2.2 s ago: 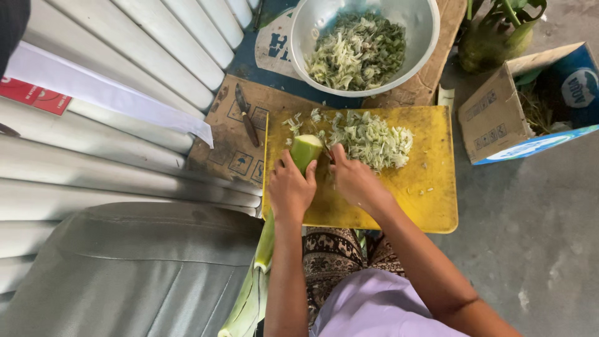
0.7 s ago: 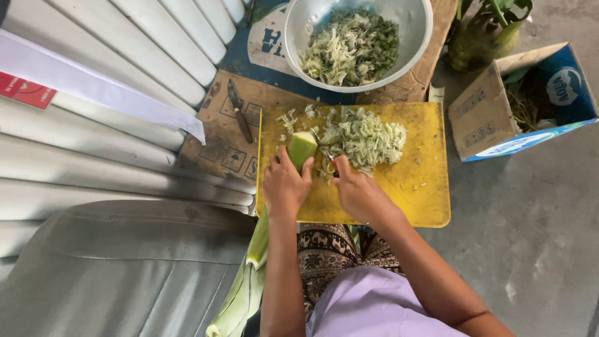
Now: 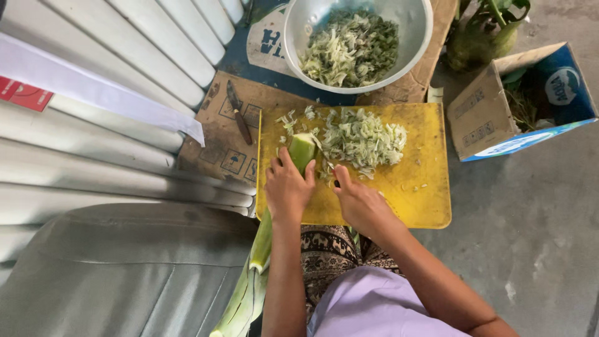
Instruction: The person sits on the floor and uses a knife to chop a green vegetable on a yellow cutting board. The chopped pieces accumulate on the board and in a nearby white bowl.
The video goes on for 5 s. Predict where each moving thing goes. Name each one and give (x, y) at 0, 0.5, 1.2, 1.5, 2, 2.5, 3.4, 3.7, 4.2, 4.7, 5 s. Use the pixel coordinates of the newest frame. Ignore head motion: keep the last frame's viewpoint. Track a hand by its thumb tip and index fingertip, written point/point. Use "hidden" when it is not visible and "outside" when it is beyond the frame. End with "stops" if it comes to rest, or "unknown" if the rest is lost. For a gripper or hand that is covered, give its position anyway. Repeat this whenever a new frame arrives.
red-handled knife: (333, 175) (339, 167) (333, 171) (332, 162) (316, 147) (329, 171) (317, 144) (330, 164) (332, 164) (313, 146) (323, 162)
left hand: (312, 162)/(282, 150) (309, 159)/(281, 149) (307, 157)/(279, 148) (307, 156)/(276, 145) (309, 156)/(280, 151) (307, 157)/(279, 150) (305, 156)/(276, 146) (304, 157)/(277, 148) (291, 152)/(268, 145) (290, 152)/(268, 146) (290, 154)/(272, 153)
right hand: (337, 186)/(338, 172) (344, 184)/(347, 168) (340, 181)/(340, 174) (336, 177)/(339, 167) (323, 169)/(321, 167) (334, 185)/(337, 179) (324, 163)/(325, 151) (343, 177)/(339, 176) (337, 179)/(339, 168) (327, 167)/(320, 151) (333, 179)/(331, 169)

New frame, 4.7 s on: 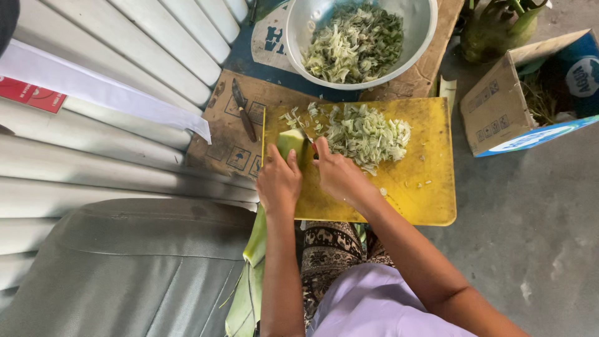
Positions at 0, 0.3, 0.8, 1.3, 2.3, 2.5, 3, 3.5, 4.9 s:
red-handled knife: (313, 144) (323, 160) (334, 158) (318, 145) (338, 162) (329, 158) (334, 161) (343, 160) (348, 161)
left hand: (291, 151)/(270, 146) (291, 153)/(274, 152) (297, 154)/(282, 147) (299, 153)/(279, 146) (295, 153)/(280, 150) (297, 155)/(280, 150) (299, 153)/(283, 150) (311, 159)/(291, 159) (318, 164)/(293, 156)
right hand: (327, 165)/(320, 149) (333, 177)/(331, 167) (339, 176)/(339, 153) (326, 161)/(324, 148) (346, 180)/(344, 164) (334, 175)/(335, 159) (341, 177)/(342, 164) (348, 175)/(349, 157) (357, 177)/(352, 157)

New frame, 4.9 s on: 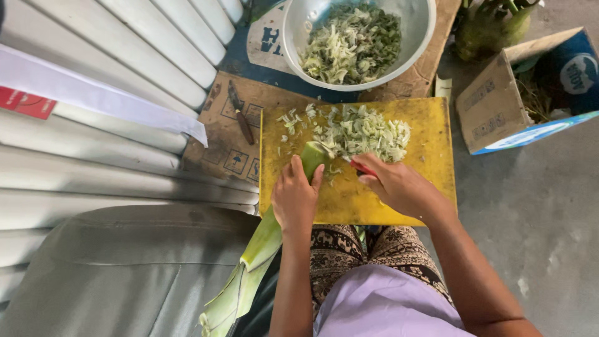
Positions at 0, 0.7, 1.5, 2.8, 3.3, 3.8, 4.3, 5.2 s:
red-handled knife: (351, 163) (347, 163) (345, 160) (341, 186) (332, 166) (333, 162) (328, 171) (325, 158)
left hand: (320, 166)/(294, 159) (315, 163)/(293, 162) (319, 168)/(295, 158) (313, 161)/(284, 155) (311, 158)/(284, 155) (310, 160)/(285, 157) (299, 157)/(279, 156) (301, 156)/(283, 158)
right hand: (360, 179)/(355, 159) (355, 180)/(353, 159) (353, 176)/(351, 159) (345, 205)/(347, 178) (335, 186)/(335, 167) (336, 177)/(337, 163) (340, 201)/(336, 167) (335, 184)/(332, 167)

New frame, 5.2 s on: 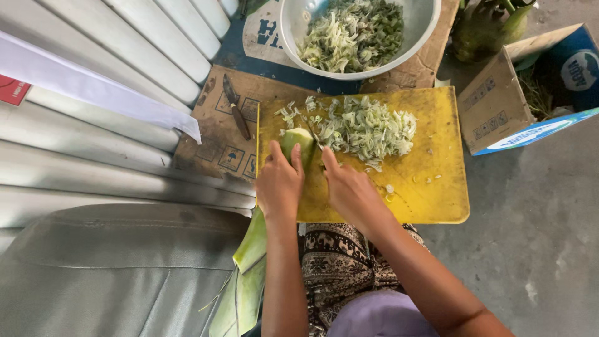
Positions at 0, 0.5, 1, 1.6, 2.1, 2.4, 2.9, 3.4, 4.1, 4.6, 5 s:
red-handled knife: (321, 148) (335, 170) (320, 165) (323, 167) (318, 149) (323, 154) (332, 169) (323, 152) (331, 160) (322, 148) (337, 173)
left hand: (296, 146)/(277, 151) (292, 144)/(272, 148) (282, 144)/(269, 144) (282, 146)/(273, 151) (284, 144)/(275, 150) (287, 143)/(277, 149) (287, 143)/(276, 143) (292, 144)/(280, 147) (294, 143)/(283, 145) (311, 154)/(280, 147) (312, 156)/(282, 146)
right hand: (332, 174)/(328, 158) (339, 185)/(341, 169) (328, 193)/(325, 163) (332, 196)/(331, 168) (323, 171)/(323, 151) (330, 179)/(330, 159) (336, 191)/(336, 163) (328, 171)/(327, 155) (342, 182)/(340, 163) (325, 167)/(325, 150) (347, 189)/(347, 180)

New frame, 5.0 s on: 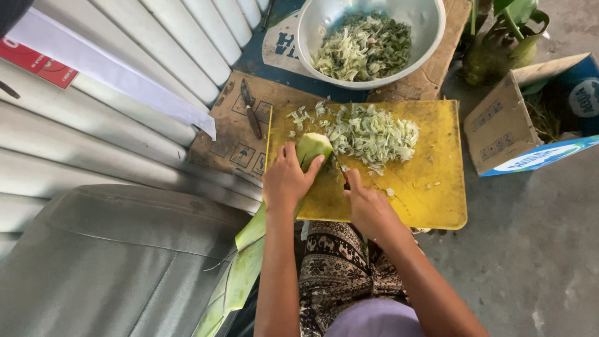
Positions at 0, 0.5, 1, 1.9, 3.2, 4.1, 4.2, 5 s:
red-handled knife: (343, 175) (335, 171) (336, 170) (340, 166) (339, 156) (347, 166) (336, 153) (337, 155)
right hand: (352, 190)/(352, 183) (339, 192)/(341, 172) (338, 192)/(341, 170) (346, 184)/(343, 161) (344, 175)/(344, 159) (350, 185)/(352, 163) (340, 176)/(340, 155) (338, 171)/(339, 152)

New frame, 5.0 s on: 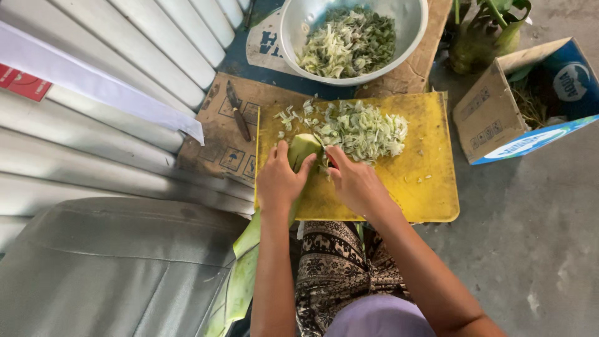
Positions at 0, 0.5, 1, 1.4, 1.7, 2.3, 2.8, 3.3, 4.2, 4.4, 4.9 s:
red-handled knife: (328, 155) (329, 151) (344, 163) (327, 150) (340, 162) (339, 158) (339, 154) (339, 169) (327, 158) (331, 160) (332, 154)
left hand: (313, 157)/(284, 144) (317, 161)/(288, 146) (318, 161)/(287, 144) (318, 160)/(290, 146) (319, 162)/(290, 146) (321, 164)/(294, 153) (318, 162)/(291, 145) (314, 158)/(286, 149) stops
right hand: (330, 171)/(330, 152) (333, 168)/(331, 150) (351, 181)/(347, 159) (328, 164)/(327, 144) (346, 181)/(344, 159) (345, 174)/(342, 153) (342, 169)/(342, 152) (344, 190)/(345, 171) (328, 173)/(330, 155) (334, 176)/(334, 160) (337, 175)/(334, 159)

